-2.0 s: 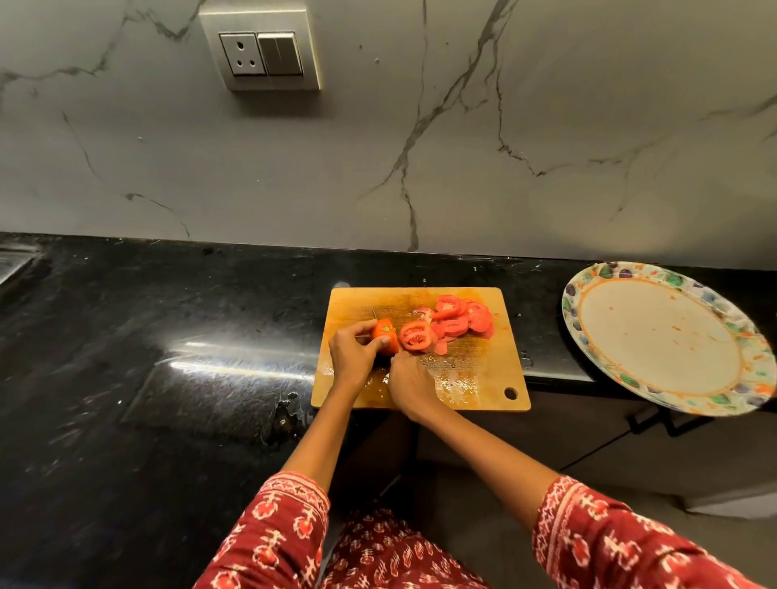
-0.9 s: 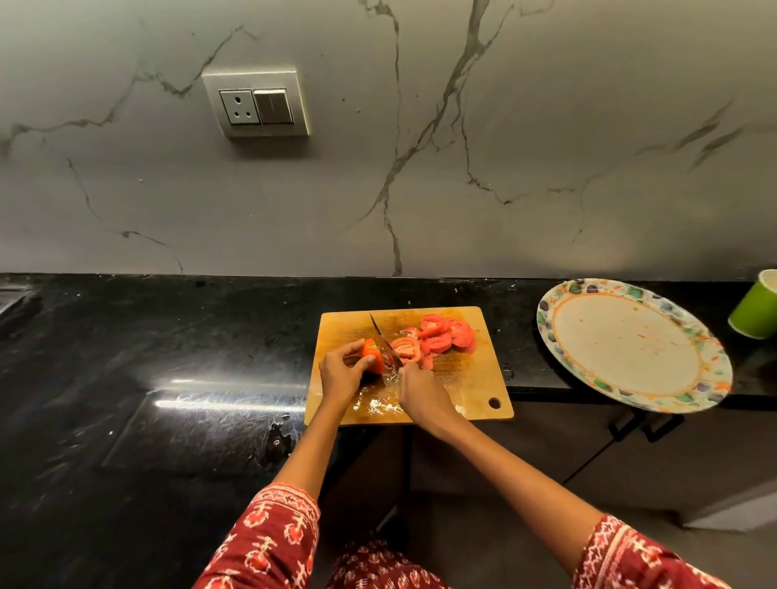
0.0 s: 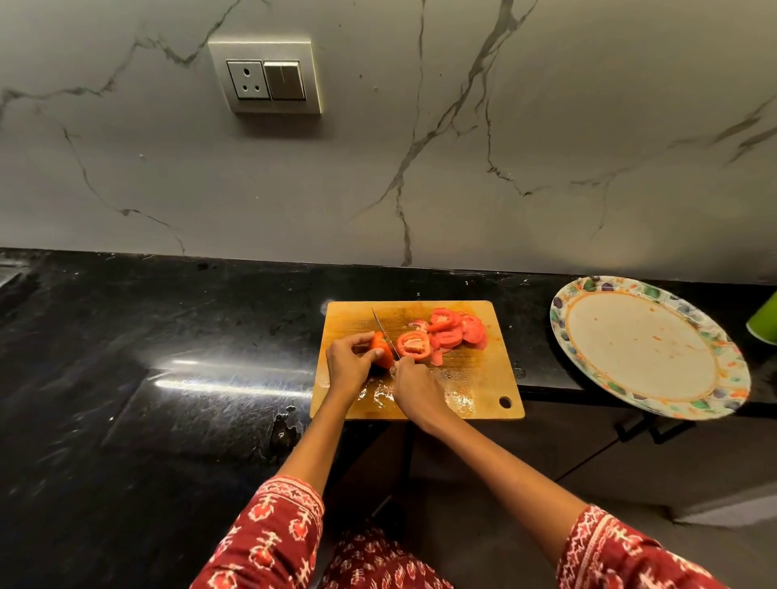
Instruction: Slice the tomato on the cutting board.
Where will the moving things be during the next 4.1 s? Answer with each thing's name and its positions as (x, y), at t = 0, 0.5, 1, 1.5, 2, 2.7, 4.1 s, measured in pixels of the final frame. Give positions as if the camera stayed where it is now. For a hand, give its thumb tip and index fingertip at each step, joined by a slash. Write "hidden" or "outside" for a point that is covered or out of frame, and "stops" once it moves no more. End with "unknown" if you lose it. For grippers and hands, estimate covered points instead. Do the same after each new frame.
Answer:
small kitchen knife: (388, 341) (388, 348) (384, 346) (379, 344) (390, 361) (405, 386) (396, 377)
left hand: (380, 350)/(370, 332) (380, 355)/(369, 334) (381, 353)/(371, 334) (380, 354)/(369, 334) (377, 352)/(368, 333) (374, 352)/(365, 335) (386, 367)/(360, 348)
right hand: (400, 364)/(401, 368) (399, 371)/(400, 376) (393, 363)/(396, 370) (393, 362)/(395, 369) (394, 372)/(393, 373) (428, 413)/(424, 407) (420, 388)/(416, 382)

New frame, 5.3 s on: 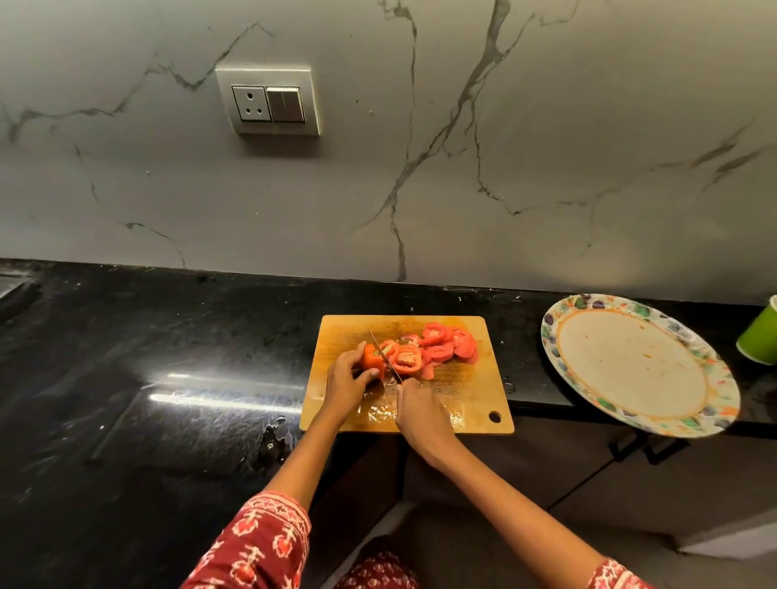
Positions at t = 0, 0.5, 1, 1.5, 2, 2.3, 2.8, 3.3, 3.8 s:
small kitchen knife: (388, 362) (386, 364) (386, 363) (383, 361) (383, 364) (377, 363) (378, 355) (372, 351) (374, 360)
right hand: (398, 382)/(403, 389) (394, 383)/(400, 390) (394, 385)/(399, 389) (389, 384)/(393, 388) (395, 391)/(399, 383) (389, 391)/(389, 388) (384, 374)/(387, 378) (380, 373)/(383, 380) (381, 380)/(385, 385)

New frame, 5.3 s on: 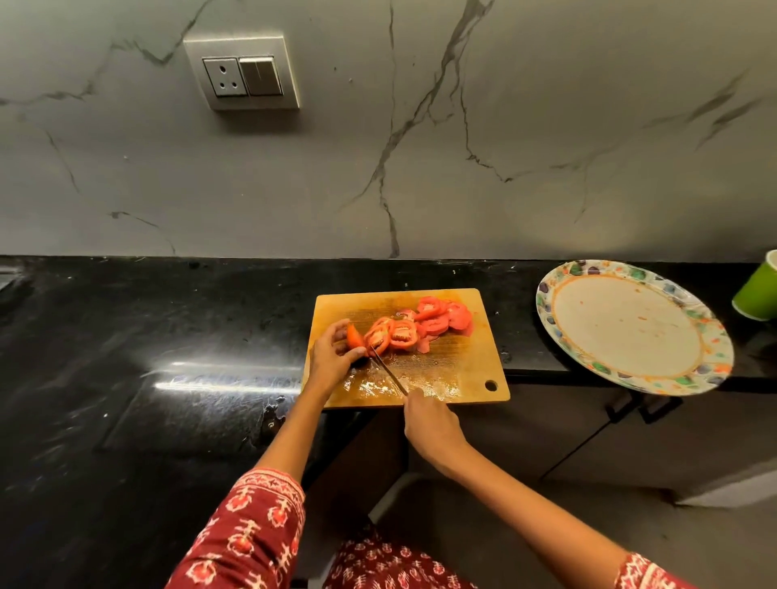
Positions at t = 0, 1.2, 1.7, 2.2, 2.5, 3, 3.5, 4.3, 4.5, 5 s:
small kitchen knife: (392, 376) (385, 362) (377, 350) (375, 356) (391, 357) (404, 328) (383, 337) stops
red tomato: (354, 339) (351, 342) (350, 341) (340, 337) (351, 340) (372, 334) (372, 337) stops
left hand: (364, 351)/(350, 322) (362, 351)/(345, 331) (360, 350)/(343, 331) (353, 344)/(333, 329) (364, 351)/(346, 329) (387, 350)/(369, 322) (380, 351)/(365, 322) (375, 344)/(363, 326) stops
right hand: (412, 402)/(411, 403) (405, 383)/(403, 380) (398, 367)/(397, 367) (398, 375)/(398, 373) (403, 371)/(403, 374) (412, 349)/(412, 365) (396, 361)/(398, 371) stops

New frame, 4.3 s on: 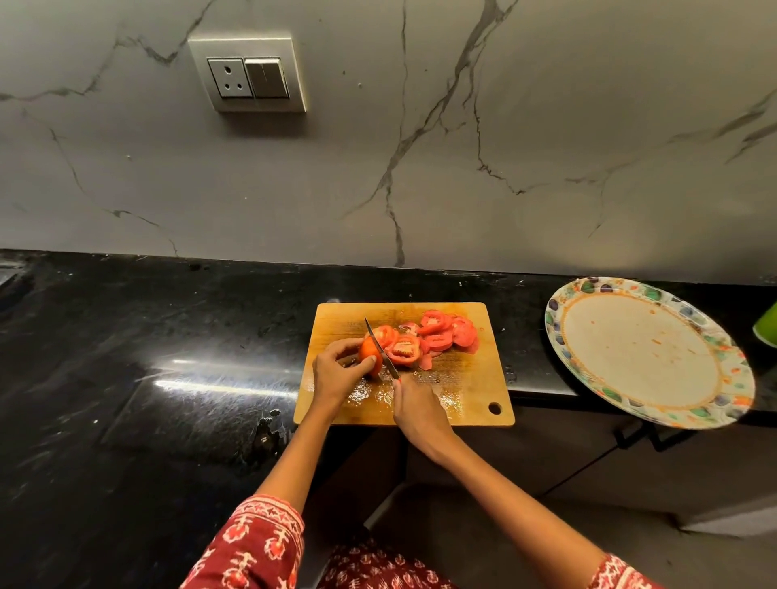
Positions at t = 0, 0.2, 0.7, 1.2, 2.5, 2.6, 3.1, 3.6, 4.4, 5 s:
right hand: (393, 377)/(396, 391) (395, 377)/(397, 389) (392, 375)/(395, 387) (387, 366)/(390, 374) (387, 373)/(391, 383) (386, 370)/(390, 379) (387, 374)/(389, 386) (383, 367)/(386, 379) (377, 373)/(380, 383) (375, 370)/(377, 381)

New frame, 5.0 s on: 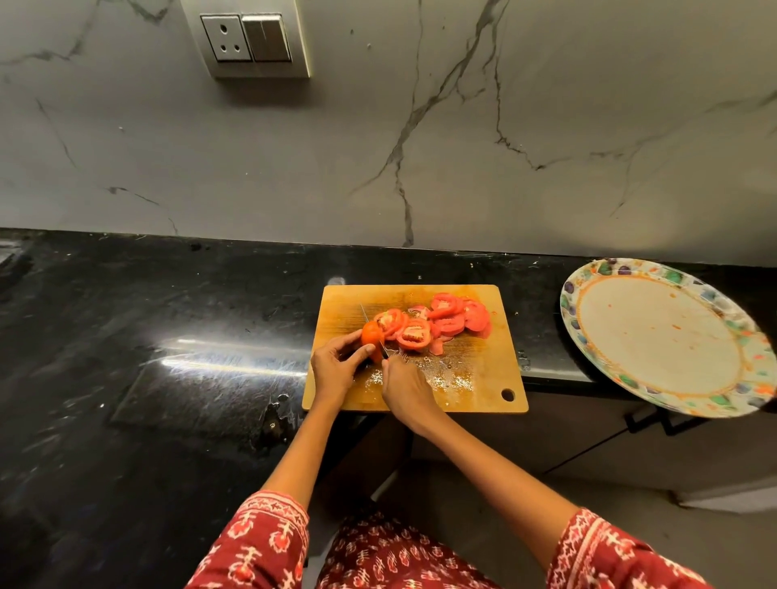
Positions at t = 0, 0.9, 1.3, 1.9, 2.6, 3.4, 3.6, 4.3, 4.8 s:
small kitchen knife: (379, 340) (385, 363) (380, 360) (382, 370) (409, 349) (416, 319) (390, 338) (376, 341) (379, 341)
red tomato: (371, 336) (370, 336) (362, 339) (356, 343) (357, 359) (371, 335) (363, 337) (368, 335) (369, 334)
left hand: (373, 348)/(362, 331) (371, 347)/(360, 332) (371, 351)/(358, 320) (363, 353)/(355, 328) (366, 376)/(345, 338) (376, 352)/(372, 319) (370, 352)/(369, 322) stops
right hand: (385, 356)/(388, 366) (393, 377)/(394, 382) (393, 372)/(390, 373) (406, 393)/(400, 387) (419, 369)/(425, 375) (422, 344)/(422, 360) (400, 366)/(395, 388) (381, 363)/(387, 366) (388, 365)/(392, 365)

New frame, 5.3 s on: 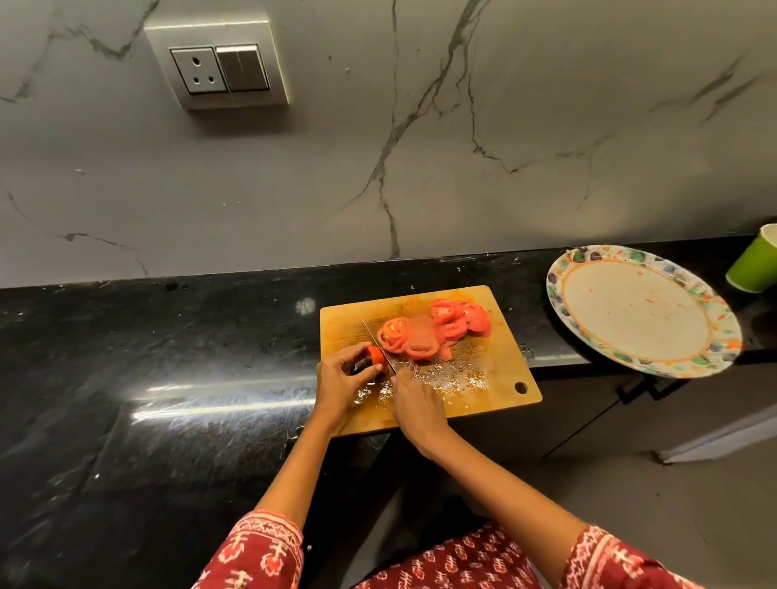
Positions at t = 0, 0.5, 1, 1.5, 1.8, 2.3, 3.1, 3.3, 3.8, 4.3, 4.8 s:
small kitchen knife: (382, 352) (380, 357) (400, 370) (394, 376) (388, 360) (392, 361) (382, 352) (388, 361) (390, 379) (397, 384) (388, 366)
right hand: (402, 377)/(401, 373) (406, 386)/(401, 381) (413, 395)/(414, 394) (406, 400)/(408, 401) (402, 380)/(404, 384) (402, 378)/(404, 379) (395, 373)/(398, 374) (401, 382)/(403, 385) (400, 388)/(401, 393) (410, 404)/(413, 411) (397, 385)/(401, 394)

